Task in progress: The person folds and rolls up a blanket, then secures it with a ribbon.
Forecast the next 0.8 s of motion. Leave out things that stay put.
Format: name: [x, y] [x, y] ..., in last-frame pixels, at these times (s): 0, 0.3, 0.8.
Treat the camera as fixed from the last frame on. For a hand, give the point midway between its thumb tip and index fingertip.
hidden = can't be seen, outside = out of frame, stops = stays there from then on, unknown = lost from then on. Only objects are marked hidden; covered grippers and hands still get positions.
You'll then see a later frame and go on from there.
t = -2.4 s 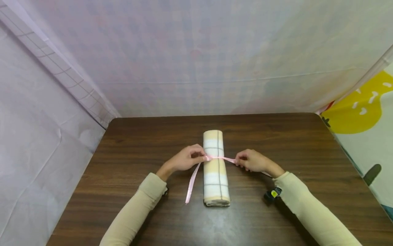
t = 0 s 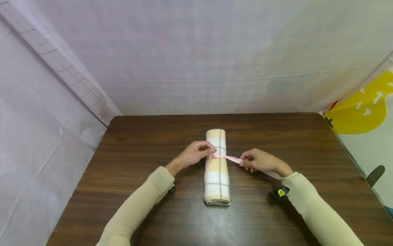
right hand: [246, 164] [258, 161] [239, 136]

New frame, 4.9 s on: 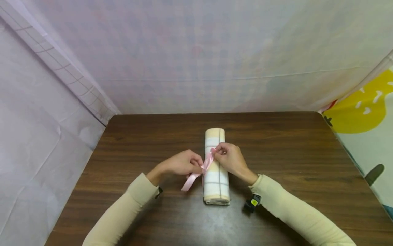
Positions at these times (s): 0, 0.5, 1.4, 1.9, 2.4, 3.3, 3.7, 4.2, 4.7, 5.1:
pink satin ribbon: [209, 158] [213, 157] [213, 157] [212, 159] [212, 159] [211, 158] [212, 157] [216, 157] stops
left hand: [208, 170] [227, 171] [222, 163] [235, 179] [213, 169] [218, 150] [217, 152] [216, 153] [222, 156] [221, 156]
right hand: [219, 152] [219, 155] [219, 156] [219, 156] [219, 157] [220, 156] [221, 163] [229, 161] [230, 160] [223, 151]

